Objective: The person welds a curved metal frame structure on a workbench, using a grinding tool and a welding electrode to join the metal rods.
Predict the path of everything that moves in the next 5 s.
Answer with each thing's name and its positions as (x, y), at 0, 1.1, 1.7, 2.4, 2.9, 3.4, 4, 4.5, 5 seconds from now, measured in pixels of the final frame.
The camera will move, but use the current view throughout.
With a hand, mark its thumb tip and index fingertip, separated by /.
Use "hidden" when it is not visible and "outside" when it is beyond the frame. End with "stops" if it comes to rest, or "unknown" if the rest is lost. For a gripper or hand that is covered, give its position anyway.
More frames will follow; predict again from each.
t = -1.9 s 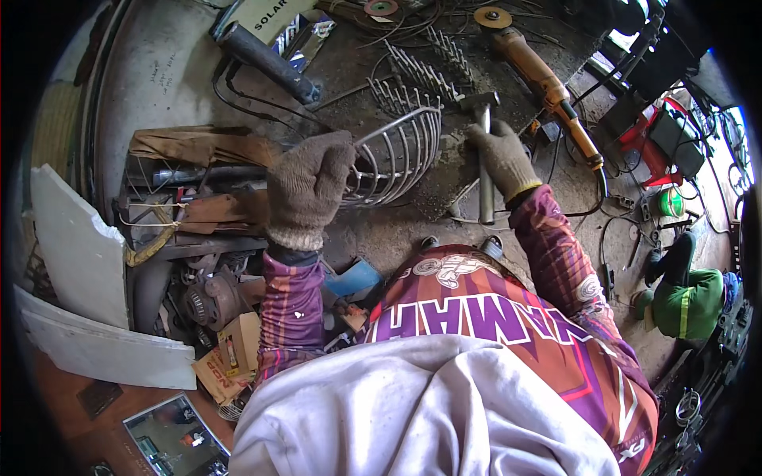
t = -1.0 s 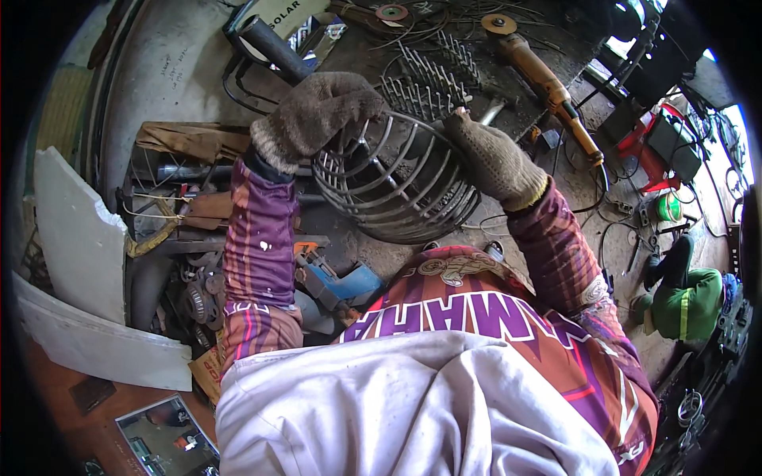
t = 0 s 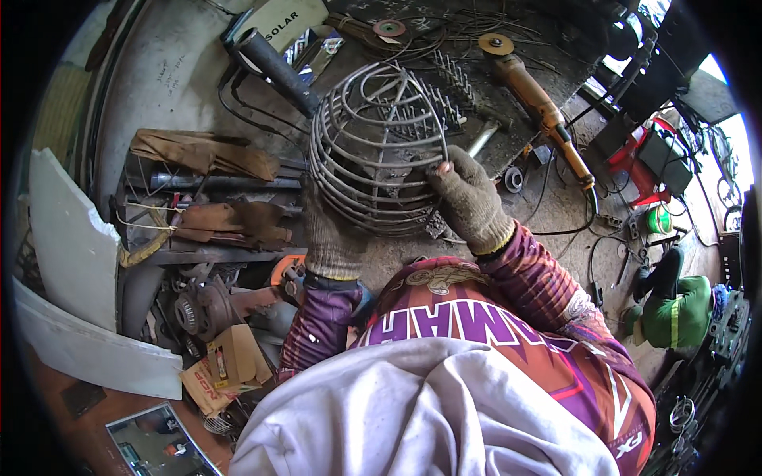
curved metal wire cage: (379, 149) (375, 148) (374, 145) (372, 141) (366, 139) (375, 143) (412, 124) (412, 135) (425, 138)
orange angle grinder: (536, 102) (536, 102) (536, 102) (536, 102) (536, 102) (536, 102) (539, 105) (541, 111) (569, 130)
left hand: (310, 181)/(336, 155) (315, 166)/(326, 148) (310, 171)/(325, 155) (337, 175)/(328, 152) (280, 154)/(298, 136) (299, 128)/(321, 118) (355, 73)/(363, 70) (380, 94)/(381, 91) (375, 115)/(355, 110)
right hand: (436, 163)/(418, 156) (435, 168)/(414, 159) (432, 177)/(413, 163) (431, 179)/(412, 166) (430, 183)/(416, 168) (436, 206)/(430, 177) (559, 147)/(558, 152) (548, 147)/(543, 146) (562, 188)/(563, 176)

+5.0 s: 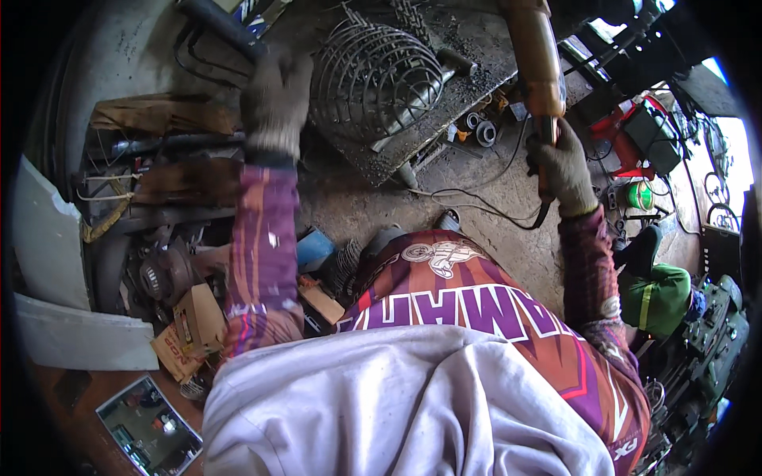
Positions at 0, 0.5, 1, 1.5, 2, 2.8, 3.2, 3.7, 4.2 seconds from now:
curved metal wire cage: (376, 81) (376, 81) (376, 81) (376, 81) (376, 81) (376, 81) (382, 100) (367, 104) (361, 107)
orange angle grinder: (539, 77) (516, 152) (515, 198) (534, 196) (565, 223) (462, 210) (443, 195) (443, 187) (436, 184)
left hand: (314, 59)/(296, 55) (548, 237)/(528, 173) (532, 279)/(539, 217) (556, 262)/(545, 202) (577, 290)/(579, 222) (288, 76)/(293, 63) (353, 41)/(360, 31) (346, 45)/(349, 30) (353, 47)/(350, 29)
right hand: (528, 142)/(531, 130) (489, 258)/(517, 234) (487, 307)/(497, 278) (517, 293)/(522, 257) (545, 246)/(555, 192) (471, 249)/(478, 199) (459, 243)/(472, 195) (460, 237)/(471, 186) (453, 233)/(470, 181)

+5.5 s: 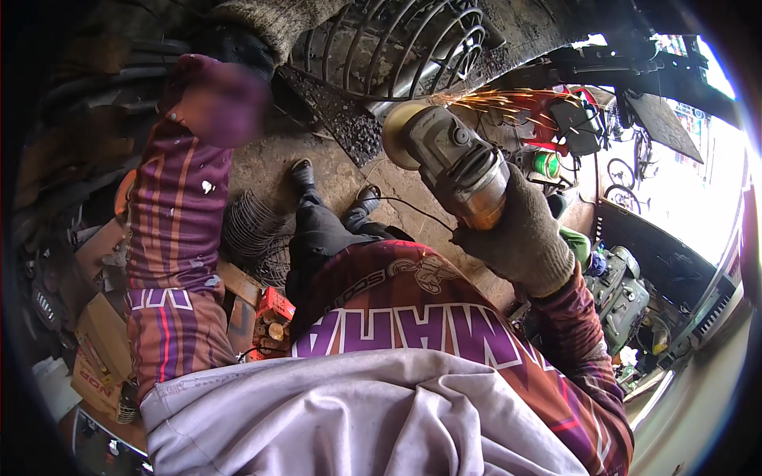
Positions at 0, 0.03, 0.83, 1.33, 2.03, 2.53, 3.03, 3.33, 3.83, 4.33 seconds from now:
right hand: (459, 231)/(476, 174) (459, 231)/(475, 174) (466, 229)/(473, 168) (471, 235)/(482, 170) (469, 233)/(477, 164) (479, 232)/(481, 164) (470, 231)/(475, 164) stops

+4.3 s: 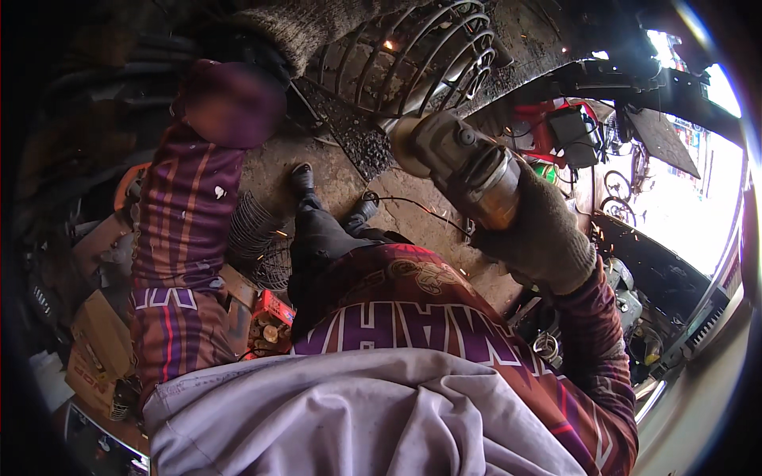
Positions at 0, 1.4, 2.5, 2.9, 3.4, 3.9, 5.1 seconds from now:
curved metal wire cage: (402, 57) (405, 22) (405, 22) (405, 22) (412, 26) (416, 26) outside
steel hammer: (437, 81) (437, 81) (437, 81) (437, 81) (437, 81) (437, 81) (508, 104)
orange angle grinder: (477, 183) (570, 144) (544, 44) (532, 54) (545, 37) (545, 42) (584, 85)
left hand: outside (485, 214)/(473, 172) (541, 125)/(520, 113) (541, 178)/(515, 162) outside outside outside
right hand: (478, 238)/(488, 176) (570, 137)/(566, 115) (516, 33)/(513, 35) (516, 42)/(518, 36) (527, 49)/(543, 45) (545, 51)/(563, 56) (500, 102)/(490, 84)

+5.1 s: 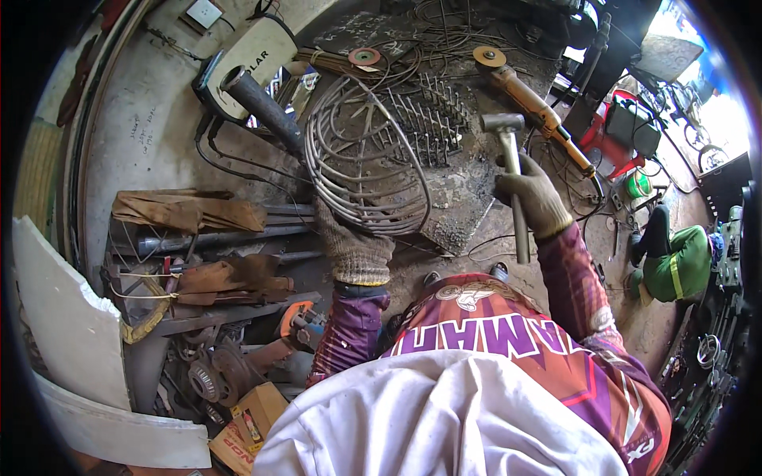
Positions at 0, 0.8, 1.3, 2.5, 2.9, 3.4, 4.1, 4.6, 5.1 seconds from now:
curved metal wire cage: (366, 161) (504, 148) (498, 210) (479, 202) (480, 191) (485, 190) (506, 193) (495, 194) (517, 197)
steel hammer: (513, 170) (593, 134) (533, 138) (511, 222) (520, 215) (525, 214) (531, 223) (579, 221) (533, 227)
left hand: (319, 193)/(344, 172) (433, 209)/(407, 187) (451, 181)/(440, 186) (434, 191)/(411, 196) (433, 187)/(417, 199) (442, 179)/(416, 198) (461, 175)/(427, 202) (439, 165)/(411, 193) (448, 176)/(424, 195)
right hand: (502, 176)/(497, 165) (575, 142)/(573, 118) (526, 168)/(514, 135) (512, 242)/(515, 219) (525, 239)/(526, 212) (530, 240)/(531, 207) (532, 247)/(534, 215) (552, 241)/(549, 208) (532, 253)/(537, 223)

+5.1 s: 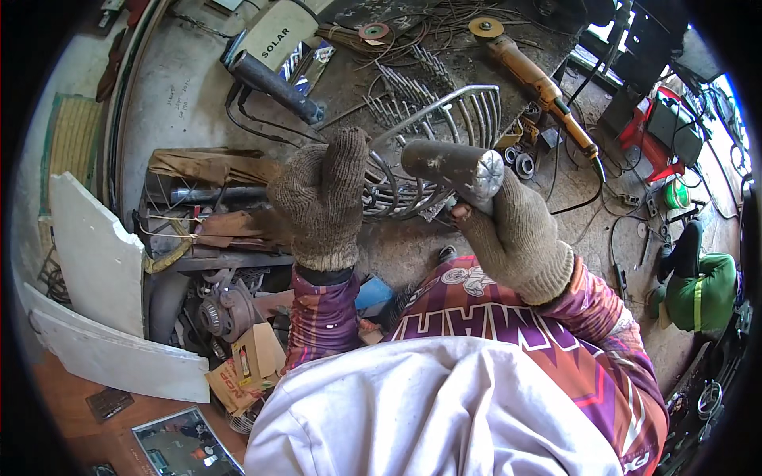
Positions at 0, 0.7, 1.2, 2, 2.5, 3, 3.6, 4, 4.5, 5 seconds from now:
curved metal wire cage: (423, 152) (413, 139) (424, 172) (426, 199) (423, 193) (407, 185) (399, 187) (391, 187) (409, 193) (410, 204)
steel hammer: (469, 190) (508, 162) (536, 122) (485, 123) (504, 131) (507, 154) (490, 134) (458, 116) stops
left hand: (352, 135)/(345, 153) (329, 122)/(333, 132) (364, 134)/(354, 156) (409, 161)/(379, 181) (402, 148)/(378, 174) (378, 125)/(362, 151) (331, 136)/(337, 149) (323, 126)/(335, 143) (342, 128)/(346, 136) (344, 143)/(347, 143)
right hand: (453, 216)/(468, 186) (496, 201)/(494, 159) (486, 159)/(513, 107) (444, 175)/(464, 138) (492, 129)/(488, 130) (502, 142)/(495, 148) (485, 125)/(497, 108) (475, 95)/(482, 81) (451, 132)/(440, 146) (447, 157)/(443, 154)

